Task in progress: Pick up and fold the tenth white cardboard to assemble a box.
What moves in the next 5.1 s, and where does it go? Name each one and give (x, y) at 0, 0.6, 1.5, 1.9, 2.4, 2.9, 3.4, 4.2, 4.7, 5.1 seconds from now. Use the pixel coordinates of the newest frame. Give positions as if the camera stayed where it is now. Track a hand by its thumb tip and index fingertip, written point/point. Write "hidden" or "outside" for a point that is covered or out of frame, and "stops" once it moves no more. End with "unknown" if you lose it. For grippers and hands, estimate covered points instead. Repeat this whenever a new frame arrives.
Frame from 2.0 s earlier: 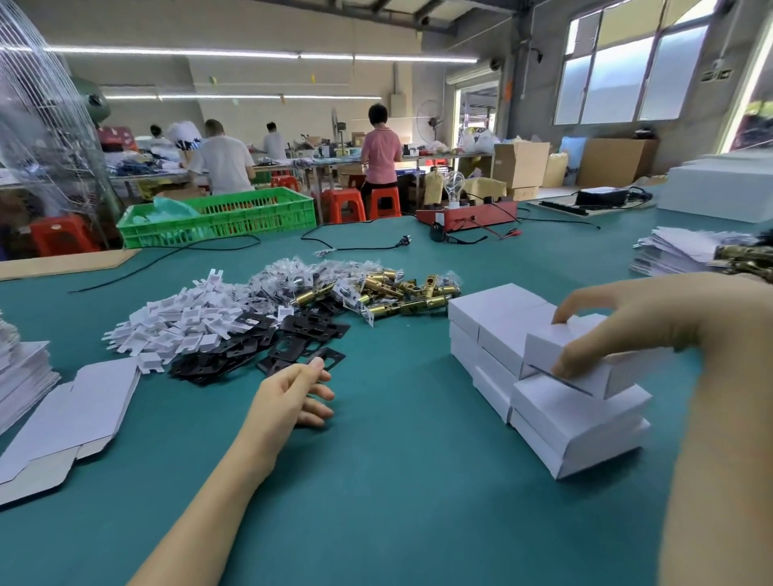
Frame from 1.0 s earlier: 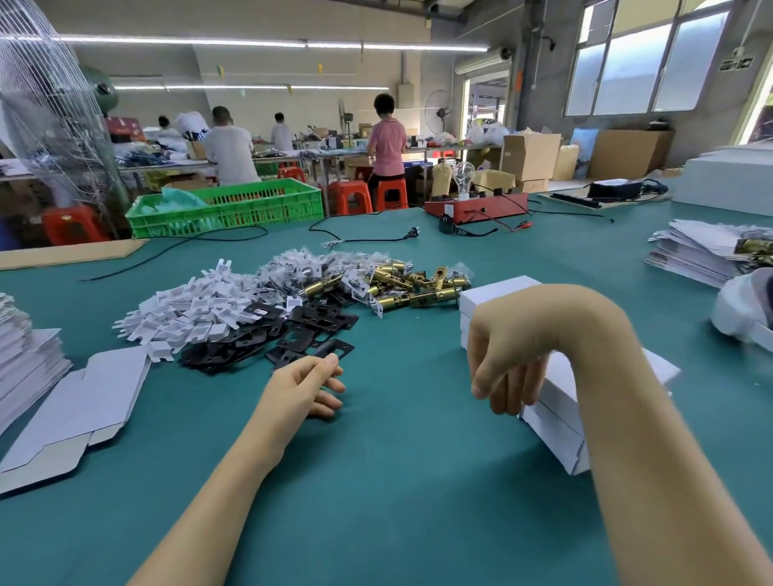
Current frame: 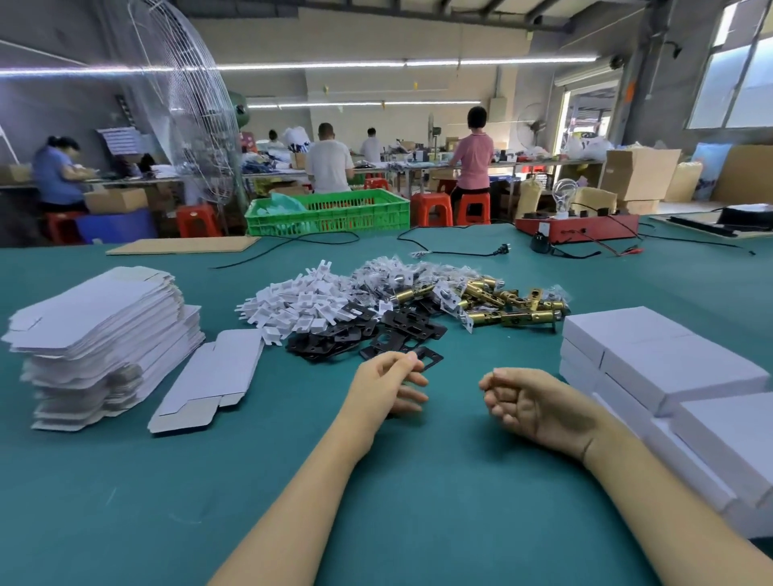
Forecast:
white folding cardboard box with flaps: (213, 376) (220, 372) (445, 369) (433, 316) (458, 342) (449, 348) (436, 359) (423, 370) (428, 368) (432, 346)
left hand: (414, 354)/(424, 370) (250, 378)/(220, 385) (407, 377)/(409, 352) (404, 354)/(417, 343) (412, 362)/(416, 362) (405, 358)/(410, 353) (447, 408)/(418, 318) (421, 413)/(399, 346) (440, 376)/(399, 350) (448, 357)/(390, 334)
right hand: (485, 379)/(478, 391) (490, 369)/(474, 378) (463, 368)/(460, 354) (488, 342)/(504, 329) (478, 355)/(488, 330) (460, 354)/(472, 333) (462, 342)/(473, 358) (440, 357)/(454, 366) (441, 355)/(455, 344) (436, 352)/(485, 318)

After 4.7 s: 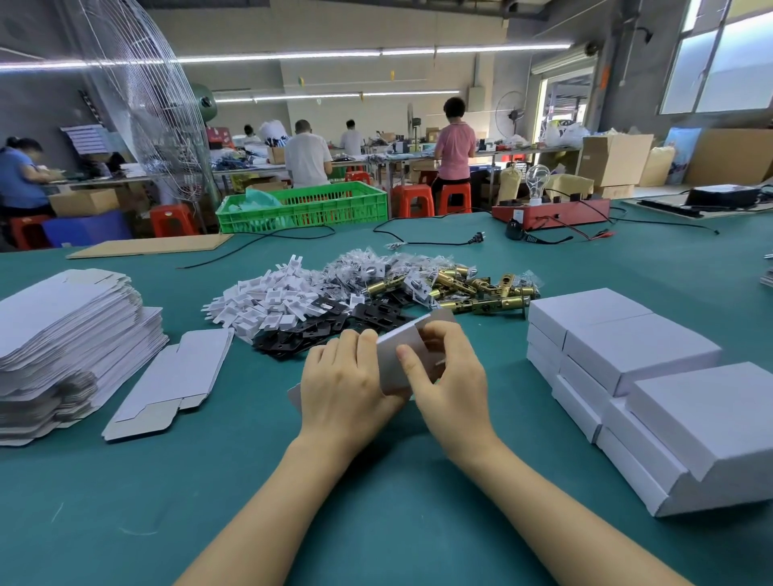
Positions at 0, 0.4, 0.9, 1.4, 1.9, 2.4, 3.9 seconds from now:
white folding cardboard box with flaps: (389, 359) (390, 337) (398, 332) (402, 335) (404, 338) (394, 341) (432, 354)
left hand: (402, 366)/(362, 342) (408, 346)/(350, 326) (418, 362)/(382, 311) (376, 324)/(384, 315) (380, 327)/(387, 326) (392, 343)/(389, 327) (431, 333)/(416, 301)
right hand: (402, 346)/(416, 333) (393, 343)/(444, 305) (399, 338)/(416, 329) (398, 347)/(411, 340) (413, 347)/(422, 337) (404, 347)/(409, 336) (472, 280)/(439, 281)

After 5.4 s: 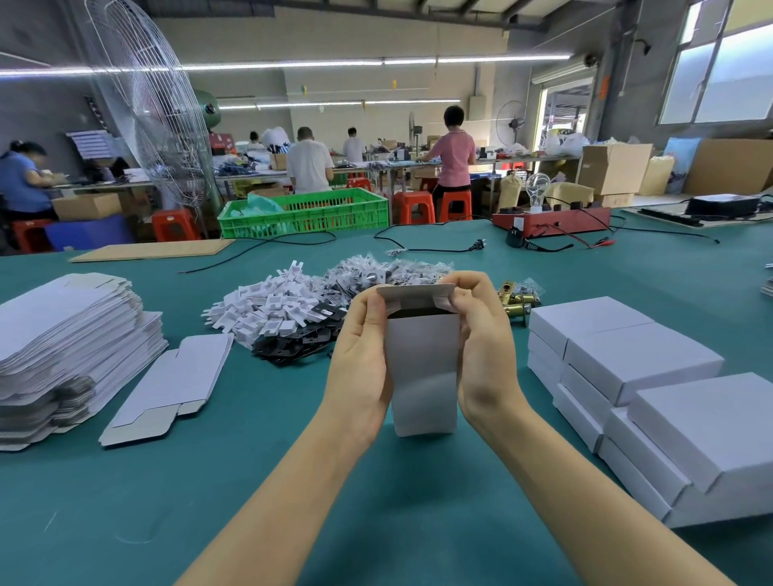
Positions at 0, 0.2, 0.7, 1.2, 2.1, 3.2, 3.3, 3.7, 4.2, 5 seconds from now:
white folding cardboard box with flaps: (423, 366) (423, 365) (414, 369) (413, 366) (414, 371) (416, 369) (417, 370) (412, 371) (380, 332) (371, 364)
left hand: (380, 293)/(407, 296) (380, 291)/(407, 293) (391, 283)/(405, 284) (388, 295)/(406, 279) (403, 303)/(408, 290) (402, 293)/(413, 298) (402, 297)/(412, 304) (393, 304)/(403, 302) (396, 324)/(396, 297) (395, 374)/(378, 344)
right hand: (448, 292)/(435, 293) (450, 276)/(435, 293) (435, 291)/(425, 296) (438, 289)/(425, 279) (425, 296)/(427, 291) (428, 291)/(427, 301) (427, 294)/(426, 300) (427, 306)/(425, 305) (409, 307)/(378, 341) (397, 371)/(389, 352)

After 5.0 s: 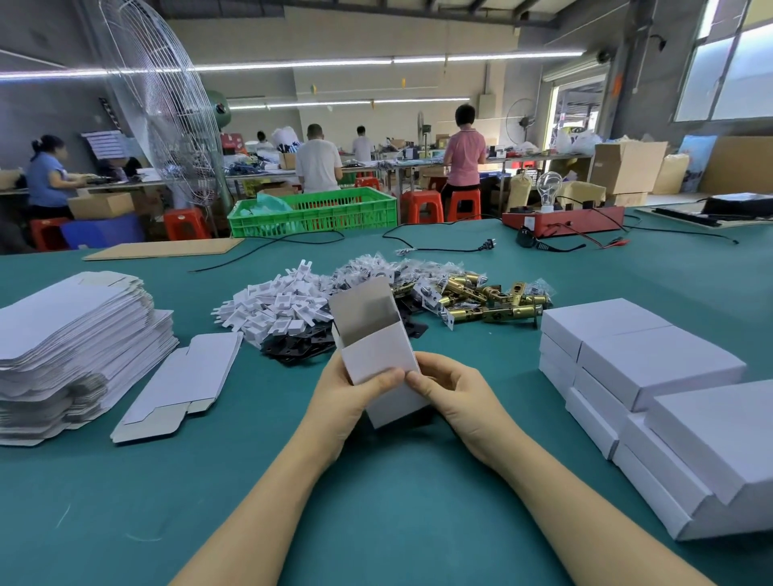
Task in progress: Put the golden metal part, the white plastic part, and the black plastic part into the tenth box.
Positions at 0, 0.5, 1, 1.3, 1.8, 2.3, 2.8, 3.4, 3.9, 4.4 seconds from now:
white folding cardboard box with flaps: (380, 365) (306, 346) (374, 360) (380, 363) (385, 365) (379, 362) (398, 366) (407, 368) (403, 366) (399, 365)
golden metal door latch: hidden hidden hidden hidden hidden (461, 269) (451, 246) (415, 309) (412, 321) (415, 322)
left hand: (405, 375)/(387, 345) (319, 337)/(303, 337) (387, 362)/(378, 345) (393, 365)/(387, 345) (399, 370)/(392, 351) (393, 367)/(388, 349) (412, 388)/(406, 354) (421, 395)/(410, 362) (419, 382)/(410, 361) (413, 377)/(406, 356)
right hand: (407, 372)/(399, 353) (479, 365)/(466, 355) (492, 332)/(489, 325) (478, 321)/(469, 298) (491, 320)/(484, 315) (467, 275)/(466, 269) (482, 235)/(482, 222) (432, 286)/(423, 274) (423, 309)/(413, 297) (423, 311)/(416, 299)

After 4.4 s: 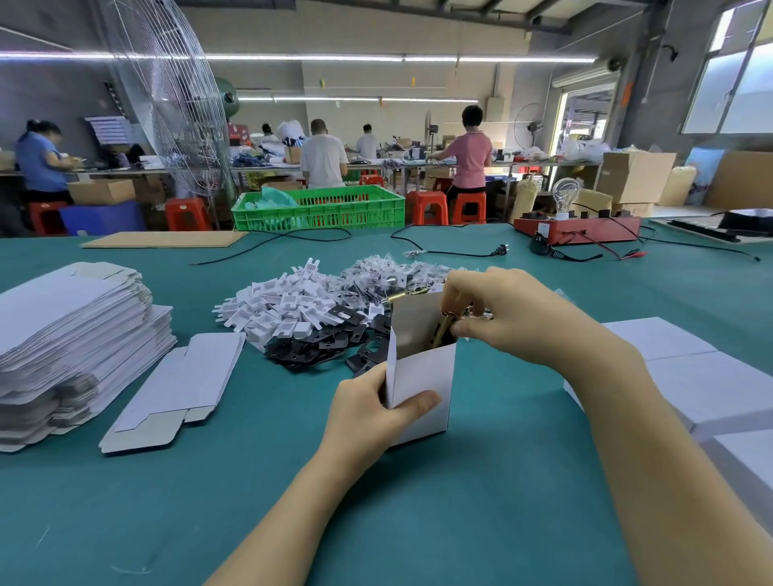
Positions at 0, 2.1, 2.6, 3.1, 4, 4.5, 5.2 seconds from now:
white folding cardboard box with flaps: (420, 382) hidden hidden (436, 385) (445, 387) (423, 375) (415, 357)
golden metal door latch: (441, 336) hidden hidden hidden (453, 373) (440, 362) (422, 348)
small white plastic part: hidden hidden hidden (371, 247) (458, 332) (426, 354) hidden
right hand: (449, 323)/(442, 310) (269, 357)/(264, 348) unknown

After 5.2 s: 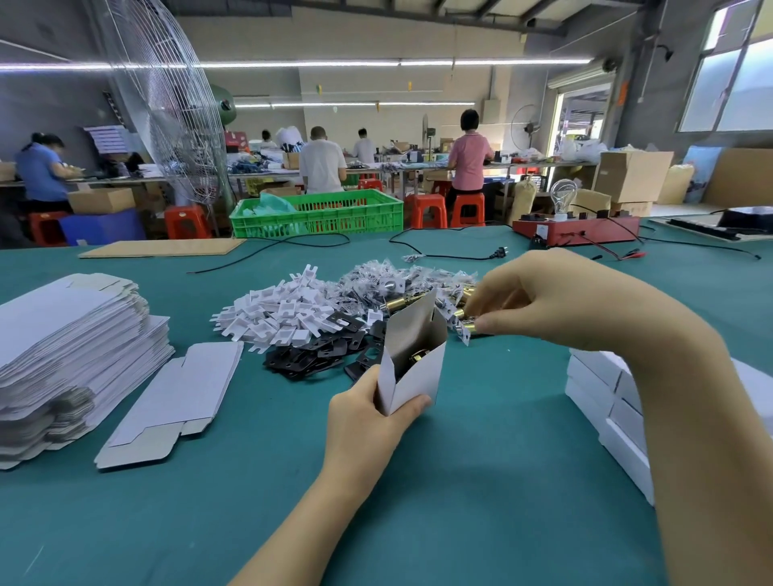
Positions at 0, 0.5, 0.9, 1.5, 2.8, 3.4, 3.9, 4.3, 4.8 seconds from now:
white folding cardboard box with flaps: (412, 366) (368, 361) (371, 360) (410, 382) (369, 362) stops
left hand: (430, 399)/(415, 381) (392, 376)/(379, 370) (394, 369)/(380, 364) (431, 392)/(417, 374) (390, 380)/(371, 363) (399, 382)/(376, 362) (400, 380)/(376, 364) (400, 379)/(375, 355) (400, 380)/(376, 355)
right hand: (471, 322)/(461, 321) (485, 351)/(486, 348) (421, 357)/(420, 346) (425, 384)/(415, 359) (463, 287)/(460, 284) (443, 291)/(434, 297) (436, 306)/(442, 301) (456, 294)/(457, 296) (433, 326)/(430, 330)

